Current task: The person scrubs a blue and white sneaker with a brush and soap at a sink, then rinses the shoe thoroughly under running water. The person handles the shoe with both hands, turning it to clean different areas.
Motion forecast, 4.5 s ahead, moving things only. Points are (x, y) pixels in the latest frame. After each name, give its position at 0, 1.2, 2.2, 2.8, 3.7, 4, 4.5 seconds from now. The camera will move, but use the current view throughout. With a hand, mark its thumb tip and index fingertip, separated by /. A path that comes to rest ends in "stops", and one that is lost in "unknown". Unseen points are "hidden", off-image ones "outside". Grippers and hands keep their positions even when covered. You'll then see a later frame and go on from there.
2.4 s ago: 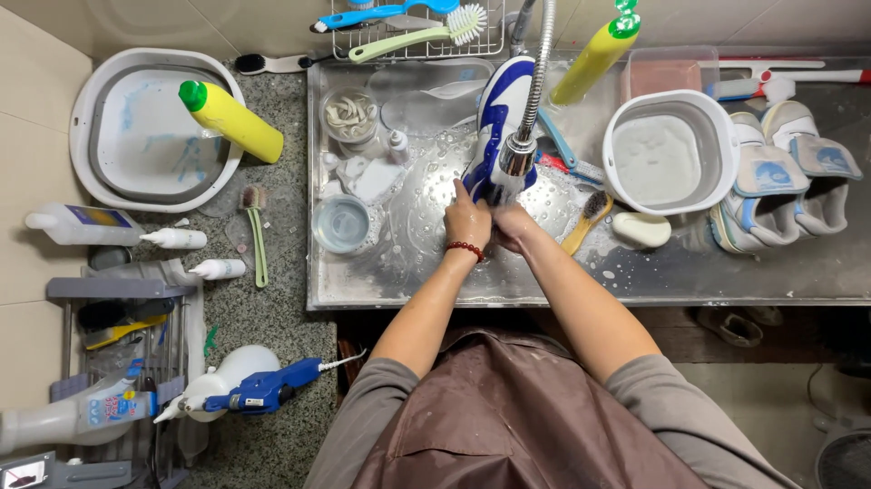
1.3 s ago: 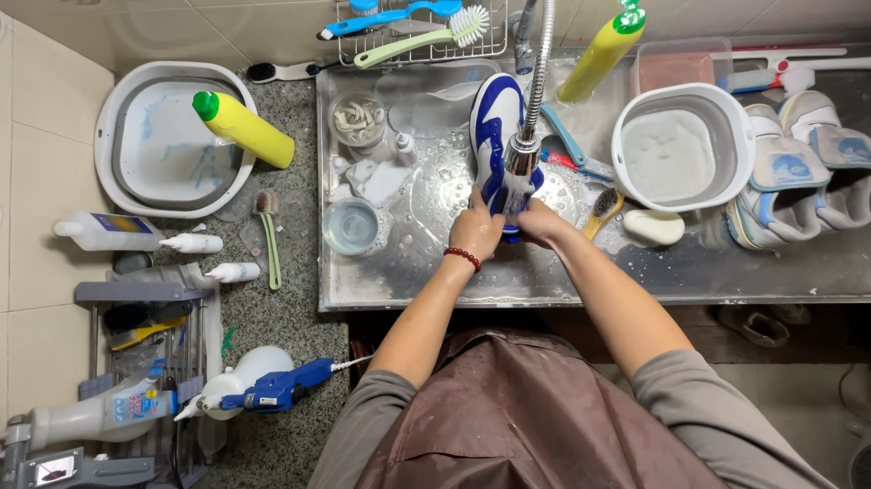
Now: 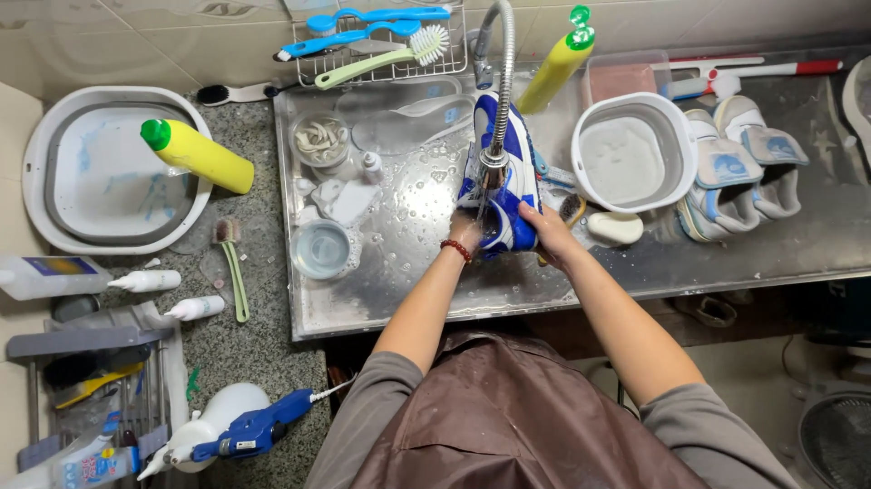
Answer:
blue and white sneaker: (501, 179) (465, 175) (476, 203) (478, 204) (478, 214) stops
left hand: (487, 211)/(486, 198) (481, 208)/(467, 201) (467, 231)/(476, 233) (470, 223)/(474, 226) (470, 242)/(474, 220) (476, 243)/(480, 223) (470, 242)/(472, 221)
right hand: (522, 205)/(508, 201) (496, 187)/(476, 199) (491, 210)/(496, 176) (491, 220)/(507, 186) (494, 232)/(489, 196) (498, 229)/(489, 198) (487, 235)/(480, 206)

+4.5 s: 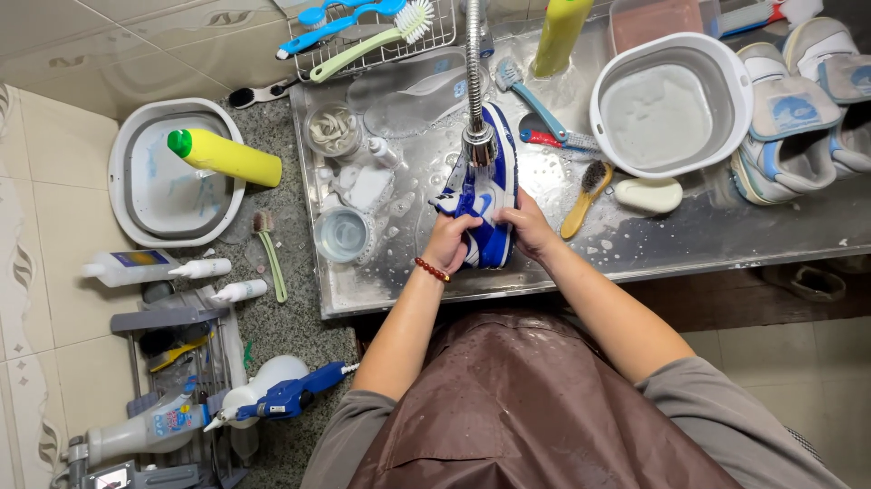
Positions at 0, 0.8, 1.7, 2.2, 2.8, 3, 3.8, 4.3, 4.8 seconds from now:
blue and white sneaker: (487, 190) (503, 174) (486, 195) (516, 177) (523, 177) (526, 175) (525, 169) (522, 173) (487, 178)
left hand: (479, 220)/(481, 197) (479, 205)/(482, 188) (467, 219)/(471, 211) (467, 174)/(462, 181) (461, 167)/(478, 189) (463, 162)/(480, 181) (463, 178)/(469, 173) (457, 178)/(476, 180) (456, 179)/(500, 182)
right hand: (497, 212)/(492, 181) (539, 188)/(503, 172) (553, 175)/(526, 169) (573, 175)/(546, 171) (568, 185)/(547, 179) (574, 179)/(552, 175) (580, 162)/(554, 158) (600, 141)/(553, 144) (523, 127)/(499, 134)

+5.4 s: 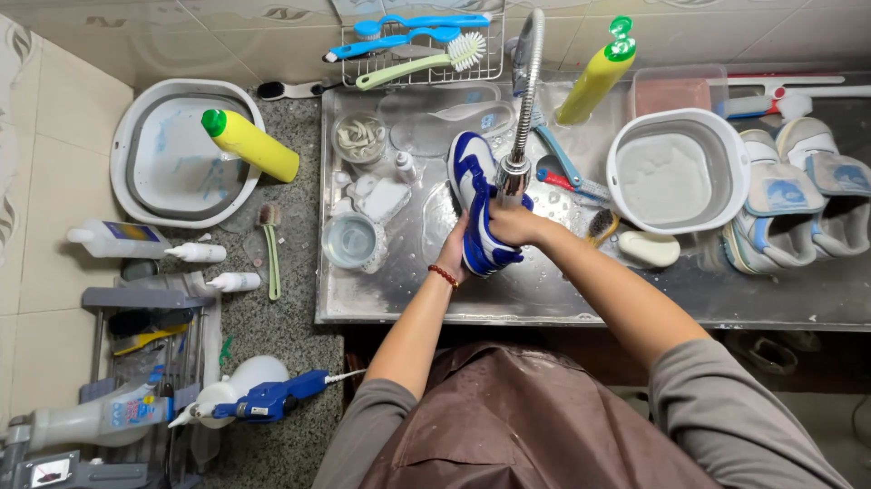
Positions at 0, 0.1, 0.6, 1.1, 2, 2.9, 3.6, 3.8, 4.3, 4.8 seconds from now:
blue and white sneaker: (482, 204) (481, 202) (484, 202) (490, 200) (462, 193) (456, 195) (468, 194) (464, 188) (471, 196) (471, 194)
left hand: (467, 210)/(495, 213) (465, 213)/(481, 204) (463, 212)/(475, 201) (466, 213)/(469, 212) (448, 201)/(440, 182) (445, 188)/(429, 182) (451, 186)/(459, 189) (443, 183)/(458, 184) (452, 188)/(466, 187) (457, 191)/(463, 196)
right hand: (485, 223)/(486, 218) (494, 221)/(490, 216) (495, 218)/(487, 213) (480, 214)/(471, 193) (478, 206)/(480, 207) (473, 206)/(479, 221) (473, 246)/(489, 253) (502, 234)/(512, 225) (501, 226)/(504, 218) (493, 233)/(487, 222)

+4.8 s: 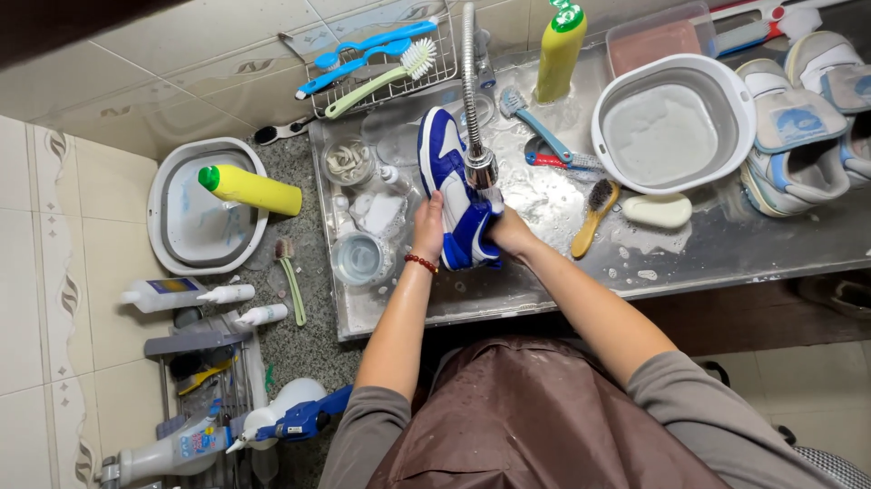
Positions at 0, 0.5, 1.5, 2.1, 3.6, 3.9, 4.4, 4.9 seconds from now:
blue and white sneaker: (455, 190) (463, 178) (483, 165) (496, 169) (472, 143) (463, 146) (449, 171) (452, 191)
left hand: (435, 191)/(447, 194) (459, 170)/(429, 159) (457, 209)/(459, 183) (479, 210)/(478, 186) (457, 202)/(436, 176) (448, 207)/(433, 187) (459, 241)/(410, 211) (433, 204)/(430, 203)
right hand: (487, 224)/(480, 214) (464, 231)/(458, 216) (514, 197)/(512, 186) (499, 203)/(532, 164) (503, 182)/(491, 184) (490, 193)/(474, 196) (471, 217)/(463, 210) (478, 217)/(467, 214)

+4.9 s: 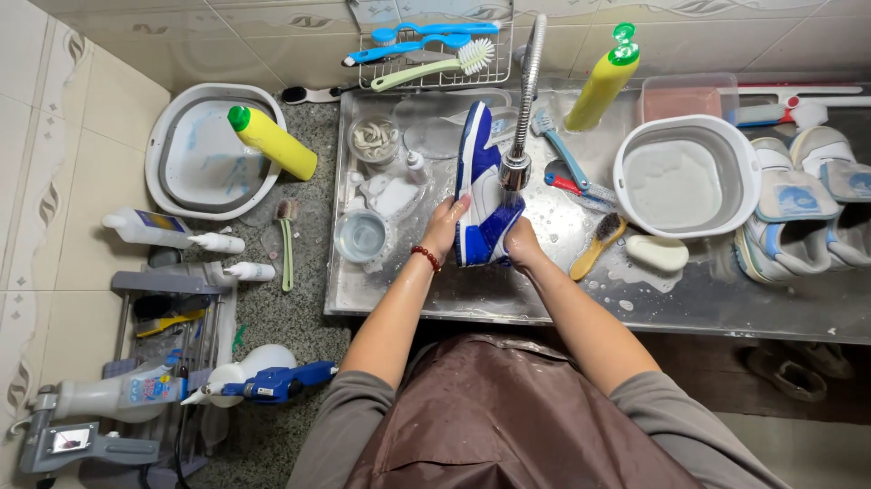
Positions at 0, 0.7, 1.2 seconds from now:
blue and white sneaker: (482, 190) (499, 202) (485, 215)
left hand: (465, 196)/(458, 197) (488, 196)/(479, 208) (466, 213)/(494, 217)

